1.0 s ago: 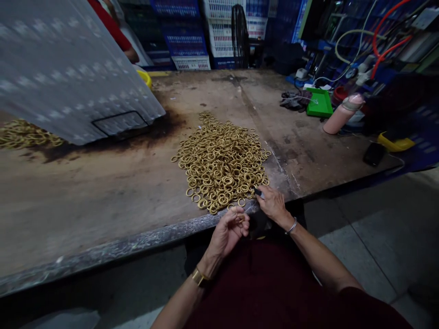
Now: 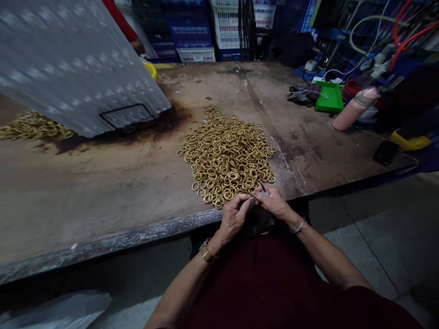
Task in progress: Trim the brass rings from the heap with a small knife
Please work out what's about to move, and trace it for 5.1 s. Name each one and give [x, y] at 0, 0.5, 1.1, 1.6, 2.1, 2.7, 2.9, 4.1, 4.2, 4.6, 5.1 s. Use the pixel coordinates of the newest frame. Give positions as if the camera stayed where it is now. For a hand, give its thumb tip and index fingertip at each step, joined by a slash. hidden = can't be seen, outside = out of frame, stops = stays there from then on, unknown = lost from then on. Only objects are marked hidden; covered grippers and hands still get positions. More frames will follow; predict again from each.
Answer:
small knife: [263, 188] [261, 195] [253, 205] [253, 209] [278, 189] [265, 196] [257, 201] [254, 211] [254, 211] [266, 193] [263, 193]
brass ring: [252, 197] [250, 200] [248, 205] [247, 208] hidden hidden hidden hidden hidden hidden hidden
brass ring: hidden hidden [268, 192] [268, 192] [268, 192] [253, 198] [247, 200] [246, 213] [246, 213] hidden hidden
left hand: [250, 201]/[253, 201] [250, 203]/[249, 207] [249, 205]/[246, 209] [249, 208]/[245, 213] [246, 211]/[244, 216] [252, 204]/[252, 205] [249, 204]/[248, 211] [245, 211]/[245, 219] [245, 213]/[244, 222] [244, 213]/[243, 217] [249, 208]/[247, 209]
right hand: [252, 194]/[255, 198] [250, 197]/[251, 201] [255, 207]/[251, 208] [254, 210]/[250, 209] [274, 190]/[274, 187] [265, 198]/[261, 194] [252, 202]/[250, 204] [253, 214]/[249, 217] [254, 213]/[250, 216] [264, 195]/[263, 190] [261, 196]/[259, 191]

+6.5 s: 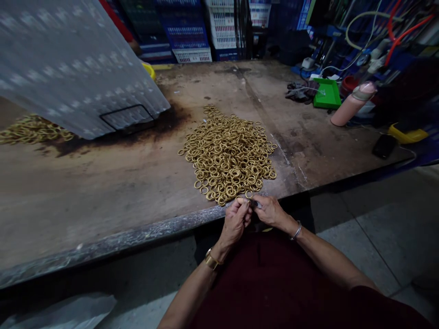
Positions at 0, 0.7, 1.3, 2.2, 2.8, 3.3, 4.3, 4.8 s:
small knife: [257, 204] [255, 179] [254, 192] [258, 194] [250, 202] [249, 205] [265, 181] [261, 178]
small bunch of brass rings: hidden [237, 220] [238, 218] [239, 214] [239, 216] [240, 215] [240, 212] [244, 208]
brass ring: hidden hidden [245, 193] [246, 197] [243, 199] [242, 202] hidden hidden
left hand: [248, 202]/[247, 207] [240, 205]/[243, 205] [242, 191]/[243, 192] [243, 199]/[242, 204] [243, 200]/[240, 204] [242, 201]/[239, 206] [244, 204]/[243, 201] [250, 193]/[247, 198]
right hand: [255, 206]/[251, 207] [254, 181]/[252, 178] [248, 193]/[245, 193] [249, 194]/[249, 198] [251, 206]/[246, 206] [252, 206]/[247, 206] [262, 182]/[263, 181] [264, 182]/[262, 181]

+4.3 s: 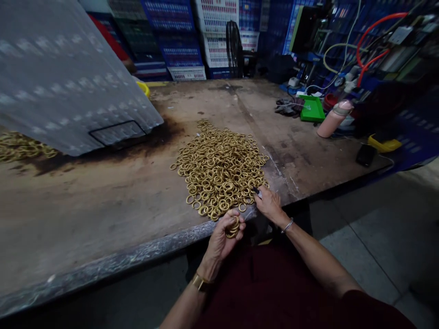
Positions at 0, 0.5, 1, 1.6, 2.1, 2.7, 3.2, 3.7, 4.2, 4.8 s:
small knife: [258, 193] [254, 190] [254, 200] [254, 202] [250, 211] [263, 195] [256, 195] [254, 204] stops
small bunch of brass rings: [233, 228] [237, 223] [239, 223] [242, 223] [241, 225] [239, 226] [240, 223] hidden hidden [239, 230]
left hand: [236, 219]/[235, 216] [242, 208]/[239, 213] [245, 201]/[244, 204] [245, 206]/[246, 213] [244, 208]/[244, 215] [243, 211]/[243, 218] [244, 210]/[241, 213] unknown
right hand: [255, 195]/[256, 193] [256, 195]/[255, 193] [249, 200]/[250, 201] [246, 202]/[248, 206] [251, 213]/[247, 214] [261, 198]/[259, 194] [258, 200]/[259, 194] [248, 204]/[248, 203] [246, 206]/[247, 209] [244, 206]/[245, 212]

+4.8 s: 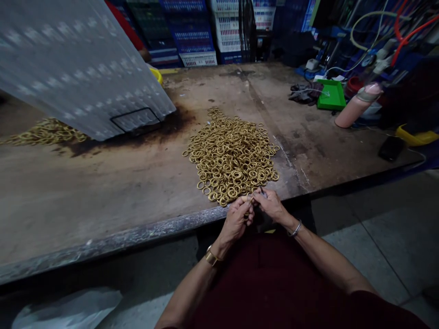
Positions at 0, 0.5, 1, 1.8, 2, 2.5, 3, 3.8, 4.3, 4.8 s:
small knife: [263, 192] [263, 193] [263, 197] [249, 176] [238, 173] [239, 173] [244, 185] [250, 188] [254, 194] [253, 194]
small bunch of brass rings: [247, 216] hidden hidden [239, 217] [235, 216] [233, 211] [232, 202] [237, 210] hidden hidden
brass ring: hidden hidden hidden hidden hidden hidden [235, 186] [240, 194] [245, 197] [245, 202]
left hand: [253, 200]/[252, 203] [253, 200]/[252, 206] [252, 200]/[253, 204] [243, 201]/[244, 207] [237, 202]/[242, 203] [237, 195]/[237, 199] [231, 185]/[232, 186] [241, 194]/[241, 199] [241, 195]/[243, 201] [244, 204]/[245, 211]
right hand: [253, 194]/[254, 199] [252, 194]/[253, 199] [256, 197]/[256, 201] [247, 178]/[246, 176] [238, 174]/[239, 172] [240, 175]/[238, 173] [243, 186]/[239, 184] [241, 189]/[244, 192] [248, 194]/[249, 199] [256, 197]/[251, 197]

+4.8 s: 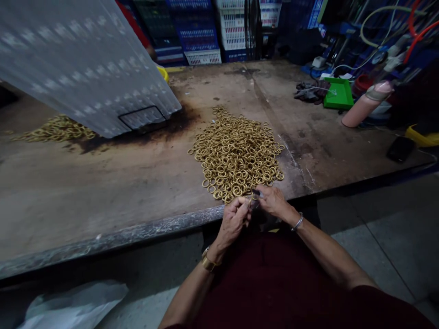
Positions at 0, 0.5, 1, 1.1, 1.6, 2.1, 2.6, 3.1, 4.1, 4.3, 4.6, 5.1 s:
small knife: [258, 193] [260, 198] [256, 199] [257, 197] [269, 193] [266, 196] [266, 195] [267, 195] [248, 201] [246, 201] [248, 200] [259, 194]
brass ring: hidden hidden hidden hidden [255, 200] [254, 200] [255, 201] [254, 201] [222, 208] hidden hidden hidden
left hand: [250, 202]/[250, 209] [259, 219]/[257, 226] [265, 224]/[265, 225] [263, 220]/[264, 221] [254, 201]/[255, 203] [254, 202]/[253, 206] [257, 204]/[255, 205] [252, 202]/[252, 206] [219, 203]/[222, 204] [221, 203]/[223, 209] [231, 200]/[231, 204] [246, 206]/[248, 206]
right hand: [260, 196]/[256, 195] [257, 200]/[257, 196] [261, 200]/[257, 197] [261, 199]/[258, 196] [258, 199]/[260, 202] [254, 200]/[256, 203] [256, 197]/[259, 200] [258, 196]/[258, 201] [246, 204]/[248, 199] [248, 204]/[248, 198] [252, 203]/[249, 200] [249, 202]/[252, 201]

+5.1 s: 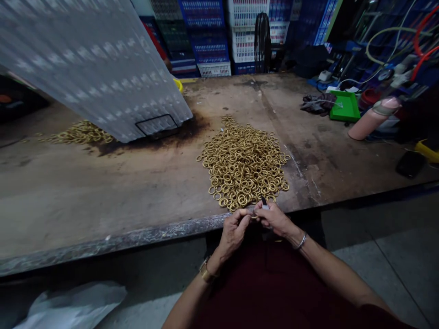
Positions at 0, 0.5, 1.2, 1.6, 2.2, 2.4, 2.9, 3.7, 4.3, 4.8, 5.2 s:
small knife: [264, 204] [265, 206] [266, 203] [259, 216] [262, 210] [254, 193] [249, 192] [263, 201] [267, 204] [260, 216] [258, 217]
brass ring: [254, 215] [254, 211] [253, 211] [253, 213] [254, 221] [239, 228] [232, 224] hidden hidden hidden hidden
left hand: [251, 216]/[253, 215] [253, 214]/[254, 215] [252, 211]/[250, 218] [251, 212]/[249, 216] [250, 219]/[248, 225] [243, 212]/[241, 216] [234, 205]/[236, 211] [250, 210]/[248, 212] [254, 214]/[253, 218] [251, 213]/[249, 217] [251, 214]/[249, 220]
right hand: [254, 212]/[257, 211] [253, 208]/[257, 212] [256, 208]/[257, 212] [257, 219]/[255, 221] [263, 212]/[259, 210] [252, 195]/[251, 192] [252, 193]/[248, 192] [251, 205]/[255, 210] [258, 206]/[259, 211] [259, 218]/[256, 220] [259, 220]/[256, 222]

